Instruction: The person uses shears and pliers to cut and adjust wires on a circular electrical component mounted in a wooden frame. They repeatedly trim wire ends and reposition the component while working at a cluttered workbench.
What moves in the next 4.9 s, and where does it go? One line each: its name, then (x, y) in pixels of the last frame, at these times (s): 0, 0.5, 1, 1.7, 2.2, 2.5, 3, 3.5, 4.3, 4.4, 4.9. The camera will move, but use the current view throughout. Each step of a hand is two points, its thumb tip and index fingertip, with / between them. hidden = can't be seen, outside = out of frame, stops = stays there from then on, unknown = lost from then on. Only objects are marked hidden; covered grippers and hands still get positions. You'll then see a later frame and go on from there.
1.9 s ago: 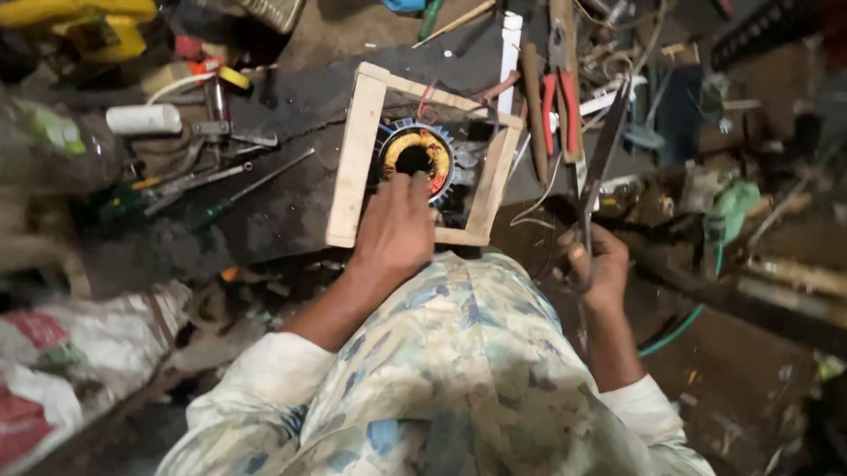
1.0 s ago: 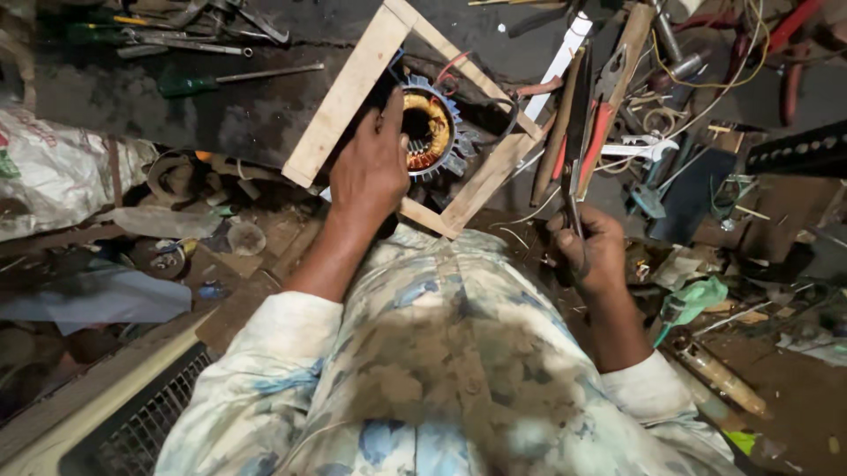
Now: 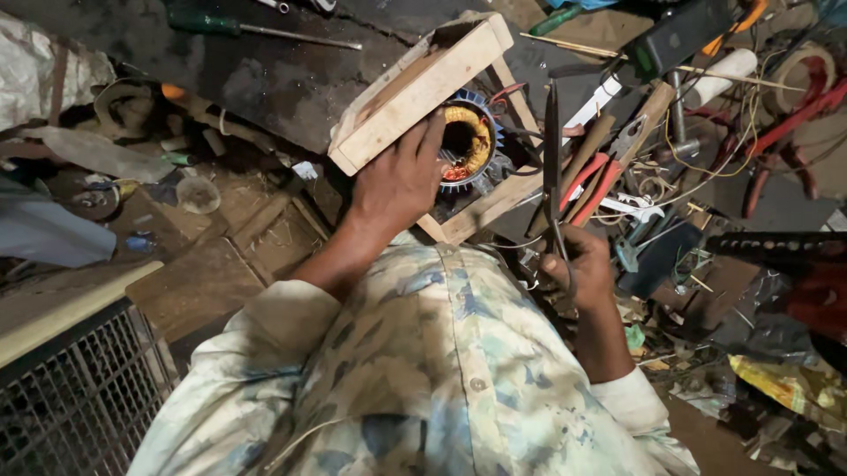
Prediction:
large metal shears: (553, 192) (552, 197) (559, 211) (546, 206) (527, 209) (496, 219) (487, 213) (488, 214) (484, 208) (484, 206) (543, 214)
left hand: (443, 164)/(441, 113) (433, 169)/(448, 128) (443, 168)/(436, 117) (436, 170)/(444, 124) (440, 162)/(435, 117) (438, 161)/(437, 118) (431, 159)/(433, 118) (432, 158)/(435, 118) (429, 161)/(435, 122) (427, 158)/(433, 122) (436, 139)/(433, 120)
right hand: (542, 260)/(543, 249) (544, 265)/(543, 250) (549, 277)/(546, 264) (544, 275)/(539, 262) (533, 283)/(528, 267) (537, 271)/(505, 277) (546, 250)/(503, 272) (551, 252)/(509, 275) (488, 263)/(498, 254) (490, 264)/(497, 255) (550, 278)/(539, 264)

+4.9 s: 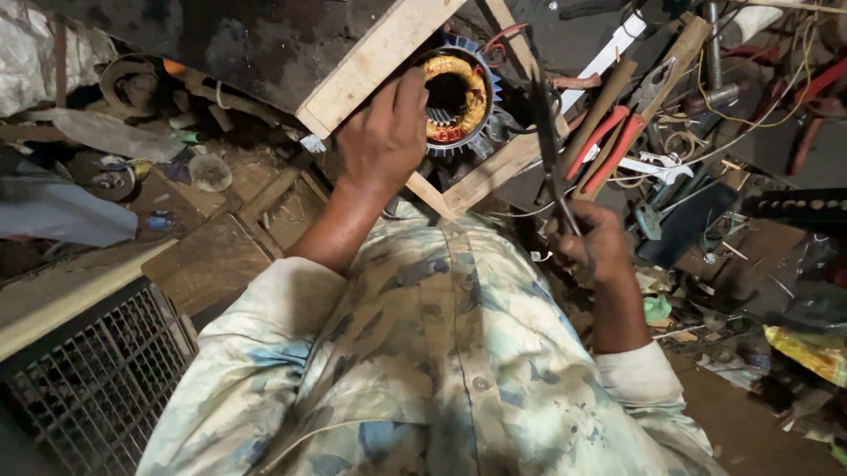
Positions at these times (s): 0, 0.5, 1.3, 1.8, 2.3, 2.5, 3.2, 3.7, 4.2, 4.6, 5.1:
large metal shears: (552, 169) (577, 161) (588, 140) (592, 141) (589, 138) (582, 124) stops
wooden frame with mounted motor stator: (445, 95) (450, 97) (437, 98) (449, 98) (444, 106) (429, 107) (403, 70) (399, 70) (415, 69) (433, 74) (441, 73)
left hand: (424, 87)/(419, 65) (423, 73)/(425, 76) (407, 85)/(408, 69) (417, 77)/(429, 61) (412, 110)/(416, 90) (376, 158)/(377, 131) (394, 36)/outside (396, 41)/(369, 6) (378, 46)/(365, 19) (430, 123)/(413, 84) (429, 83)/(421, 65)
right hand: (561, 241)/(550, 227) (580, 233)/(566, 222) (574, 191)/(604, 181) (585, 199)/(609, 172) (569, 201)/(585, 182) (524, 173)/(534, 162) (452, 87)/(455, 61) (428, 84)/(428, 45) (440, 89)/(453, 78) (471, 106)/(483, 102) (470, 108)/(480, 104)

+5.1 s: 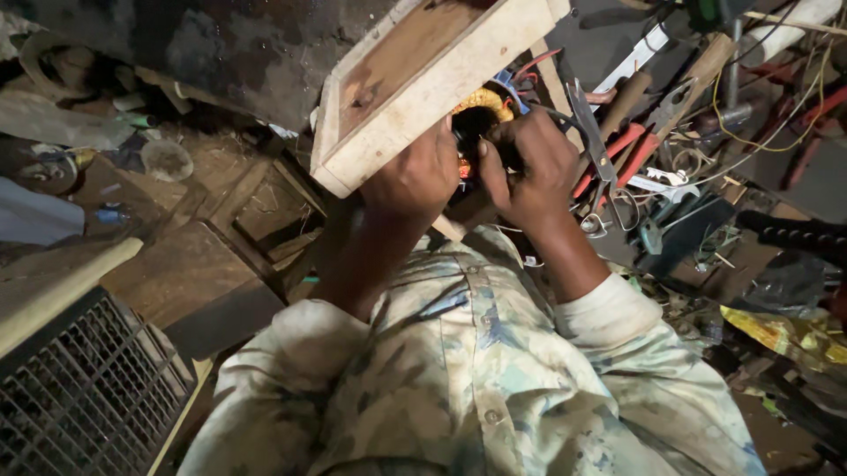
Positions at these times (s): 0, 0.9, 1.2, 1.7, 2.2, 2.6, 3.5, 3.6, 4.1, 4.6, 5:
left hand: (445, 119)/(436, 99) (451, 130)/(441, 120) (446, 134)/(448, 116) (448, 144)/(445, 149) (451, 133)/(442, 111) (463, 198)/(462, 169) (459, 50)/outside (459, 45)/outside (455, 45)/outside (455, 49)/outside (457, 50)/outside
right hand: (487, 142)/(499, 139) (489, 139)/(501, 136) (489, 137)/(501, 135) (491, 137)/(503, 135) (492, 135)/(506, 132) (487, 134)/(504, 126) (495, 72)/(496, 41) (488, 93)/(493, 73) (481, 96)/(480, 64) (493, 80)/(502, 56) (475, 106)/(473, 64)

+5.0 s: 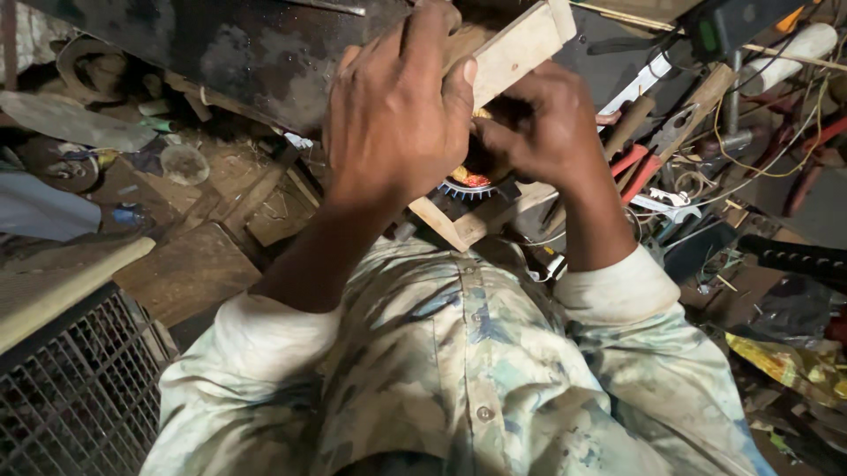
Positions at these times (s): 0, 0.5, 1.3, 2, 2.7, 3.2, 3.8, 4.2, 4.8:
large metal shears: (618, 198) (618, 198) (618, 198) (618, 198) (618, 198) (618, 198) (618, 198) (618, 198) (607, 181)
wooden frame with mounted motor stator: (479, 130) (481, 131) (481, 136) (480, 138) (480, 138) (479, 139) (476, 138) (502, 148) (506, 150)
left hand: (463, 67)/(448, 4) (468, 62)/(451, 15) (475, 61)/(455, 24) (472, 57)/(455, 31) (470, 59)/(452, 28) (466, 60)/(447, 30) (461, 55)/(444, 29) (472, 89)/(457, 51) (473, 204)/(478, 167)
right hand: (480, 122)/(479, 82) (485, 102)/(486, 74) (484, 137)/(479, 112) (492, 136)/(488, 126) (483, 164)/(486, 138) (484, 132)/(481, 111) (487, 106)/(479, 74) (511, 177)/(515, 173) (650, 187)/(658, 184)

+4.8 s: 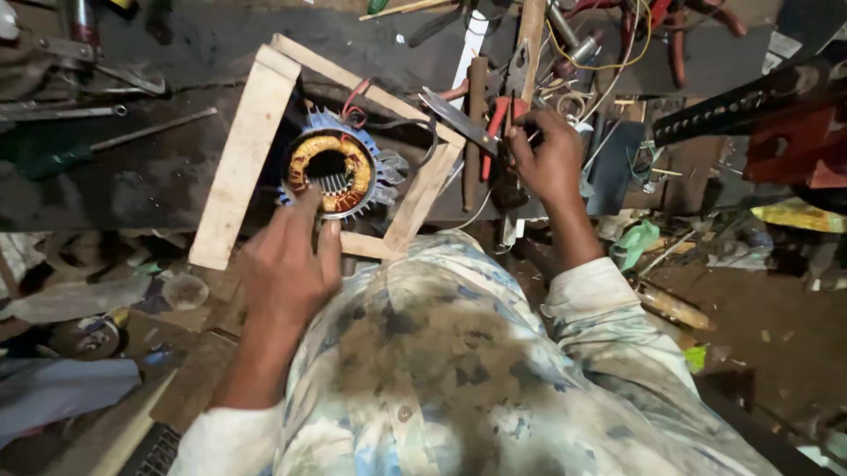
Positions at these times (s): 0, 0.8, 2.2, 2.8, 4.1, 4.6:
large metal shears: (479, 136) (471, 140) (253, 271) (247, 263) (233, 277) (233, 274)
wooden frame with mounted motor stator: (331, 161) (307, 167) (274, 191) (276, 190) stops
left hand: (329, 218)/(315, 187) (212, 145)/(188, 113) (222, 195)/(185, 124) stops
right hand: (511, 123)/(519, 117) (502, 186)/(505, 157) (318, 338)/(270, 337) (308, 333)/(265, 338) (265, 343)/(257, 334) (253, 327)/(246, 330)

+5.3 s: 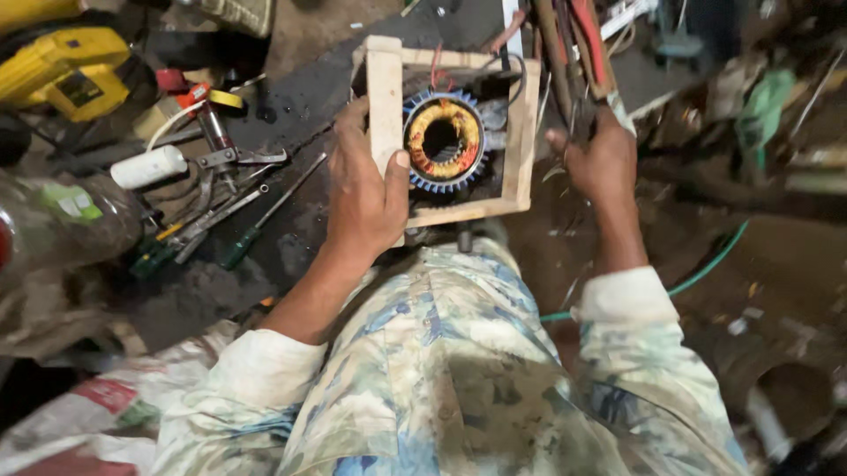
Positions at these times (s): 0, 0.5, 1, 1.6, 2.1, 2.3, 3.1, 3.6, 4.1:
large metal shears: (577, 93) outside stops
wooden frame with mounted motor stator: (446, 136) (441, 119) (437, 120) (442, 117) (444, 111) (442, 114) stops
left hand: (403, 153)/(367, 98) (410, 147)/(368, 93) (405, 126)/(367, 100) (410, 124)/(375, 107) (410, 114)/(373, 98) (408, 117)/(372, 98) (405, 116)/(372, 103) (403, 119)/(368, 103) (405, 125)/(372, 112)
right hand: (543, 130)/(582, 116) (498, 67)/(492, 56) (423, 114)/(409, 96) (429, 94)/(410, 83) (440, 85)/(421, 69) (452, 98)/(418, 93) (434, 73)/(422, 66) (436, 94)/(407, 75) (422, 84)/(405, 67)

